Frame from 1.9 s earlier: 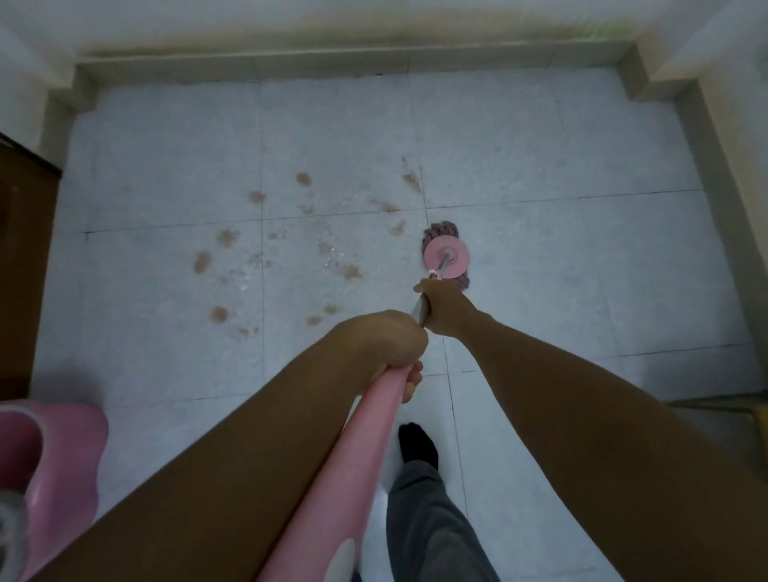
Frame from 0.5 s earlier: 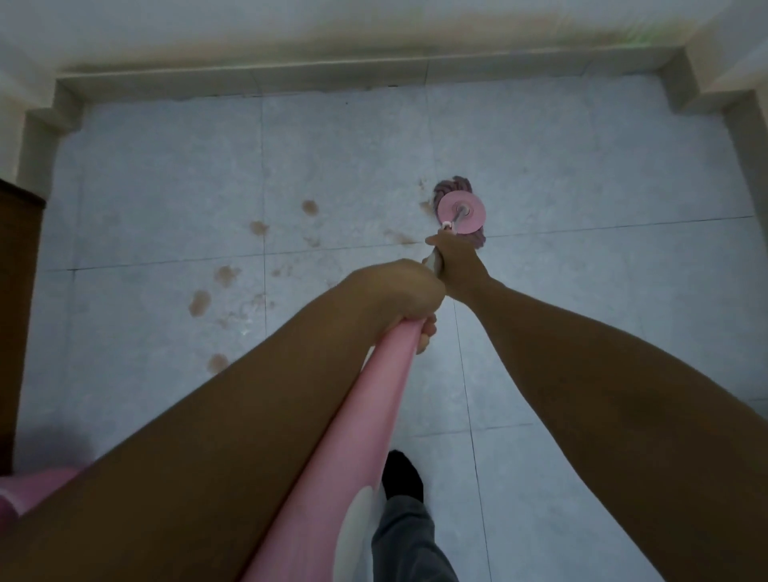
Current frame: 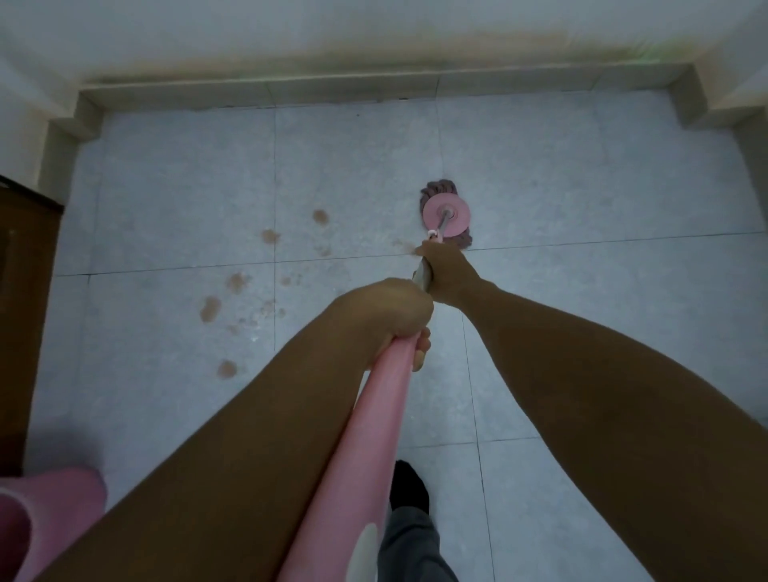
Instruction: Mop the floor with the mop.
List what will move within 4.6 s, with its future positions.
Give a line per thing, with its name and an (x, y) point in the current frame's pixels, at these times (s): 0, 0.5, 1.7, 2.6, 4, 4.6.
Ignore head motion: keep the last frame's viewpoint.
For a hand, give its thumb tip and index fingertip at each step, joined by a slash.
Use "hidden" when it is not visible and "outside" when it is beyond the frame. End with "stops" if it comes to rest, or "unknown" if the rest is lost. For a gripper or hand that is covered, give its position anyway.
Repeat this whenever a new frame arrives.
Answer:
pink spin mop: (422, 275) (280, 527) (301, 388) outside (181, 452) outside
right hand: (421, 278)/(422, 260) (310, 489)/(313, 465) (329, 373)/(331, 351) outside (226, 416)/(237, 390) outside

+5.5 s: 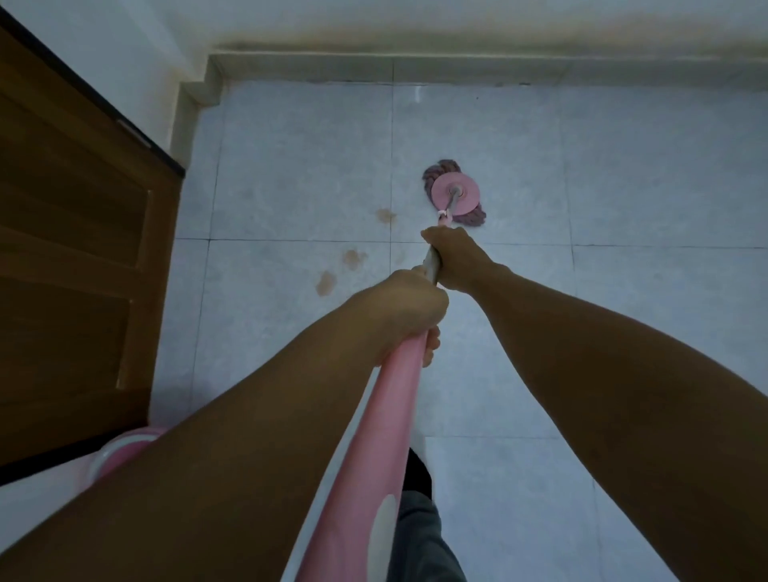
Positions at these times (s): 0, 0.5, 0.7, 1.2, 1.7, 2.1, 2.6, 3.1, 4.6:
pink spin mop: (432, 264) (353, 403) (270, 561) outside (332, 299) (309, 308) outside outside outside
left hand: (435, 299)/(437, 280) (336, 485)/(347, 450) outside outside (309, 343)/(320, 326) (285, 351)/(295, 323) outside outside outside
right hand: (439, 265)/(434, 262) (365, 386)/(364, 368) (289, 513)/(293, 489) (280, 528)/(275, 528) (347, 296)/(349, 285) (328, 301)/(328, 290) outside/(175, 569) outside outside

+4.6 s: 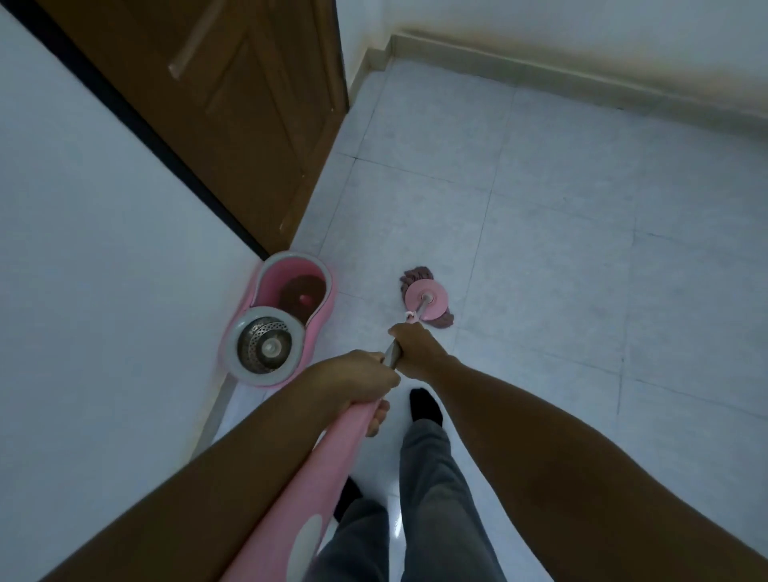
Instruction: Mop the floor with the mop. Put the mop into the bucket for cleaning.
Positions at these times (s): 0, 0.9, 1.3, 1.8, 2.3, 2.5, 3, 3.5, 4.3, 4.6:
pink spin mop: (392, 354) (343, 197) (309, 114) (206, 98) outside outside (68, 44) (122, 101) (119, 116) (117, 108)
left hand: (394, 375)/(396, 362) (297, 90)/(283, 84) outside outside unknown
right hand: (402, 352)/(398, 352) (403, 275)/(378, 232) (395, 266)/(388, 224) (252, 176)/(261, 170) (74, 57)/(76, 42) (35, 40)/(44, 26) (128, 122)/(146, 131) (132, 116)/(146, 121) (132, 122)/(138, 123) (130, 115)/(138, 116)

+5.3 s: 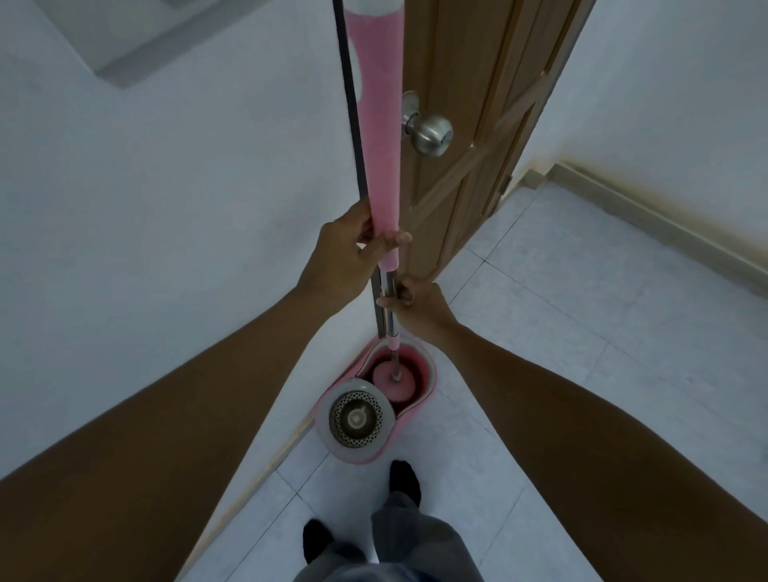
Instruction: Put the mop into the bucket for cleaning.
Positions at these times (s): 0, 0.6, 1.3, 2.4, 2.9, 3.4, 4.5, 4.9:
pink spin mop: (390, 305) (368, 302) (378, 281) (370, 322) (237, 432) (232, 444) (289, 429) (337, 385)
left hand: (406, 235)/(392, 203) (364, 212)/(354, 183) (377, 171)/(361, 144) (385, 197)/(376, 131) (90, 346)/(108, 208) (155, 359)/(162, 265) (291, 342)/(294, 295) (365, 294)/(362, 257)
right hand: (379, 299)/(389, 297) (358, 297)/(368, 292) (369, 273)/(377, 266) (371, 291)/(380, 280) (257, 368)/(270, 340) (246, 391)/(261, 368) (286, 381)/(304, 373) (335, 342)/(343, 328)

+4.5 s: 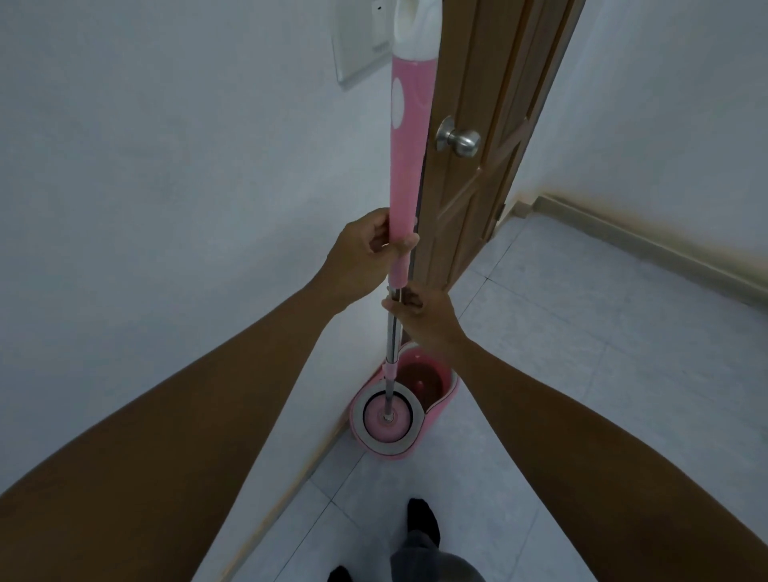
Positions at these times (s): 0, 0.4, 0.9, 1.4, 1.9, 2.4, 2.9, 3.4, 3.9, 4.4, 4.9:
pink spin mop: (395, 324) (421, 301) (417, 300) (405, 323) (415, 283) (414, 290) (400, 321) (408, 304) (411, 289) (401, 331) (409, 296)
left hand: (414, 239)/(408, 218) (450, 219)/(441, 204) (443, 236)/(436, 224) (418, 286)/(416, 277) (438, 205)/(436, 196) (435, 219)/(432, 208) (414, 278)/(414, 266) (425, 242)/(425, 230) (437, 218)/(430, 206) (416, 298)/(412, 288) (432, 226)/(428, 218)
right hand: (384, 300)/(393, 300) (413, 278)/(416, 271) (412, 287)/(415, 282) (399, 324)/(401, 320) (407, 276)/(411, 273) (411, 289)/(413, 283) (394, 329)/(393, 322) (405, 304)/(405, 297) (413, 286)/(412, 281) (399, 341)/(396, 339) (407, 290)/(407, 286)

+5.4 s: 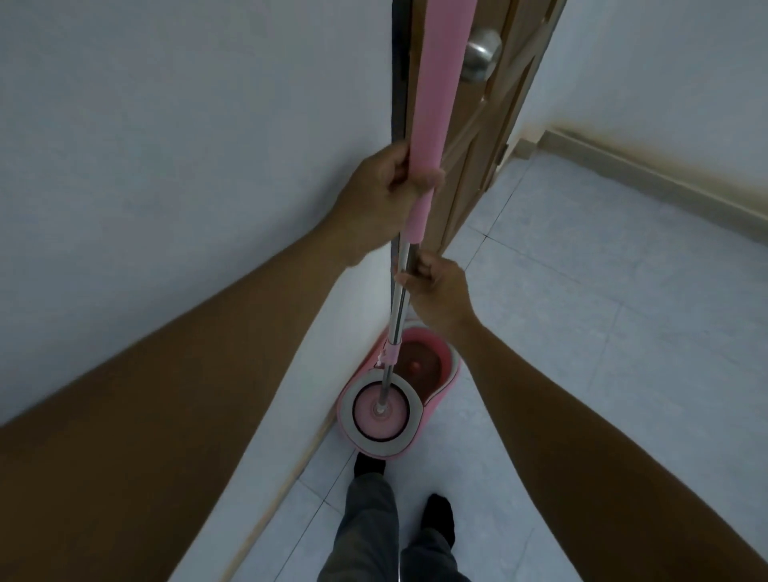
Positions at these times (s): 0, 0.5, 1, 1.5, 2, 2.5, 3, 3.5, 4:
pink spin mop: (401, 295) (390, 351) (394, 309) (395, 268) (395, 274) (396, 276) (392, 284) (371, 351) (319, 358)
left hand: (436, 177)/(429, 159) (408, 310)/(402, 291) (420, 197)/(411, 179) (410, 133)/(404, 118) (408, 138)/(412, 117) (406, 144)/(415, 124) (407, 158)/(402, 131) (375, 192)/(361, 160) (274, 200)/(275, 214)
right hand: (399, 275)/(399, 265) (394, 359)/(389, 358) (384, 308)/(386, 296) (387, 298)/(397, 268) (403, 358)/(391, 351) (399, 339)/(395, 326) (381, 292)/(385, 285) (356, 310)/(366, 320) (308, 305)/(329, 325)

